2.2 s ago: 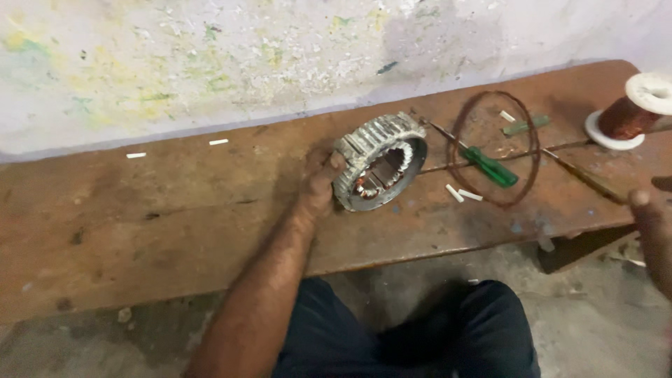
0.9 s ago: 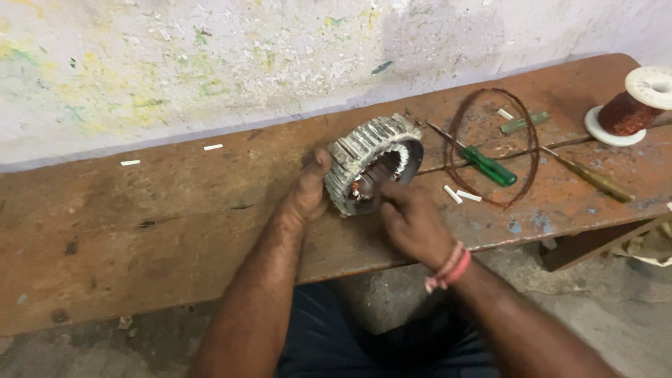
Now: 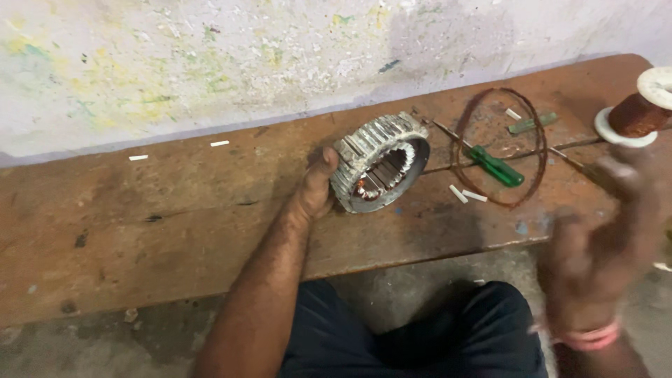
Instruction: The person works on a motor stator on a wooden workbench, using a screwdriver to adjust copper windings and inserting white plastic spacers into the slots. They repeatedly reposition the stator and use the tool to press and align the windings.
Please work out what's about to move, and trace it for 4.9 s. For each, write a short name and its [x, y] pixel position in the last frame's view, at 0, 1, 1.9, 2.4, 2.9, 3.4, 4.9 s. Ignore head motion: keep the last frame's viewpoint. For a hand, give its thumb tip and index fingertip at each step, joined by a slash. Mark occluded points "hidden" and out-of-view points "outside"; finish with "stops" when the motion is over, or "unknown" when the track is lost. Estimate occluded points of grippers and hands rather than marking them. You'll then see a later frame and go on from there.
right hand: [554, 199]/[564, 177] [436, 195]/[417, 190] [510, 198]/[523, 194] [374, 229]/[395, 217] [386, 218]/[402, 211] [388, 219]/[390, 216] [393, 207]/[395, 210]

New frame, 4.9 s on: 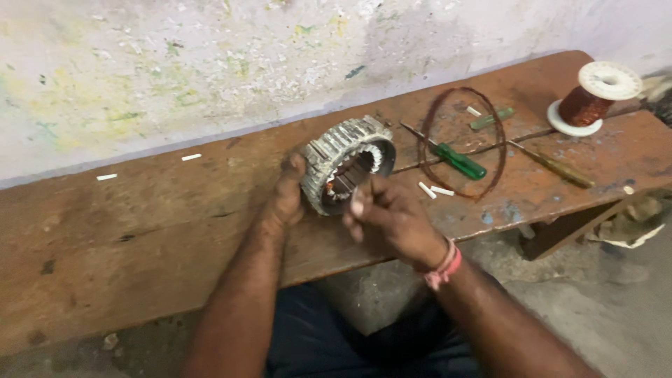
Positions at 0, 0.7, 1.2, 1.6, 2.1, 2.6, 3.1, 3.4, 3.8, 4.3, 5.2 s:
right hand: [360, 204]/[362, 206] [552, 237]/[543, 237] [505, 215]/[500, 202] [374, 206]/[391, 191] [363, 209]/[351, 209] [483, 190]/[474, 186] [379, 199]/[389, 187] [368, 177]/[360, 183] [402, 191]/[406, 187] [372, 184]/[366, 187] [493, 197]/[500, 156]

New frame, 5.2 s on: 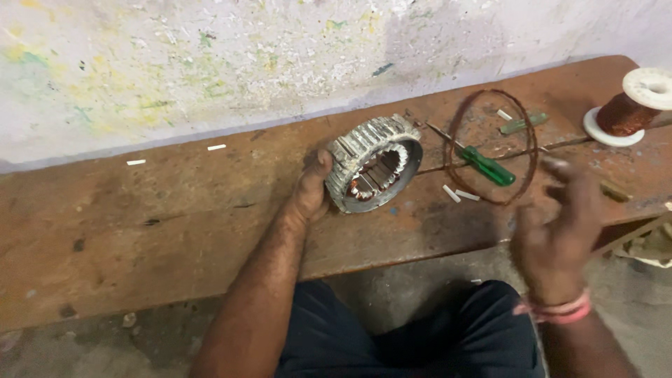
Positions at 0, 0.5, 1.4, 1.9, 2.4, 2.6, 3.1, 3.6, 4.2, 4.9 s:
right hand: [530, 204]/[540, 162] [398, 198]/[404, 182] [386, 226]/[374, 226] [547, 181]/[554, 163] [396, 200]/[410, 179] [405, 194]/[408, 175] [398, 209]/[406, 207] [375, 191]/[366, 192] [441, 210]/[434, 211] [518, 185]/[525, 208]

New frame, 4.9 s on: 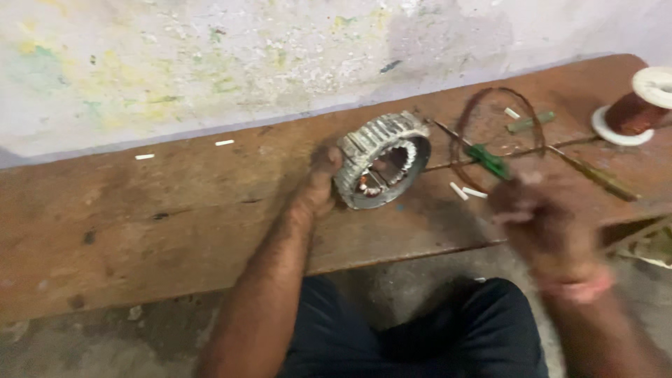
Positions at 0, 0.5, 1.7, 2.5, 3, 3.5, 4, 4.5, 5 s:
loop of copper wire: [499, 145] [499, 145] [499, 145] [499, 145] [498, 136] [453, 351] [412, 323] [380, 301] [380, 301]
left hand: [331, 158]/[373, 149] [331, 155]/[370, 152] [336, 158]/[367, 148] [336, 156]/[371, 151] [329, 155]/[364, 155] [329, 155]/[366, 155] [333, 155]/[364, 148] [326, 164]/[304, 149] [421, 204]/[409, 184]
right hand: [531, 184]/[538, 208] [499, 199]/[505, 185] [386, 181]/[383, 181] [509, 135]/[518, 135] [479, 151]/[490, 148] [482, 348]/[472, 321] [456, 204]/[460, 187] [430, 127]/[413, 134] [445, 135]/[417, 138]

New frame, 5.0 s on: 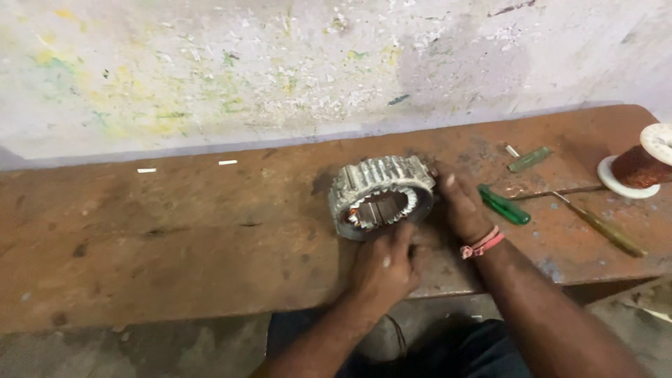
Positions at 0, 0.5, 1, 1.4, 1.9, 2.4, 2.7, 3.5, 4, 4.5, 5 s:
left hand: [425, 248]/[414, 226] [400, 229]/[397, 221] [385, 223]/[385, 224] [374, 228]/[374, 230] outside [349, 151]/[357, 169] [358, 167]/[373, 172] unknown
right hand: [454, 185]/[425, 182] [425, 205]/[422, 184] [421, 204]/[422, 185] [419, 202]/[424, 190] [421, 195]/[421, 181] [421, 194]/[412, 172] [423, 194]/[412, 169] [422, 195]/[413, 165] [423, 193]/[415, 170] [417, 218]/[420, 163] [410, 217]/[422, 163]

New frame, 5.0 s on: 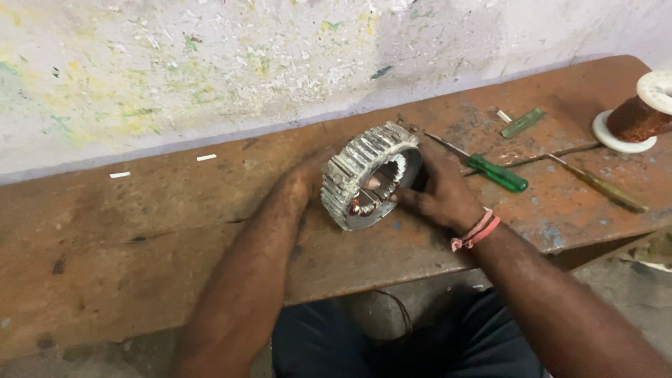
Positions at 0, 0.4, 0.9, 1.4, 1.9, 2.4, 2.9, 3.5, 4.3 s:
right hand: [398, 192]/[405, 133] [402, 192]/[401, 147] [387, 188]/[399, 192] [393, 185]/[397, 188] [380, 200]/[384, 185] [382, 195]/[377, 190] [381, 192]/[383, 190] [393, 186]/[406, 201] [393, 194]/[403, 192]

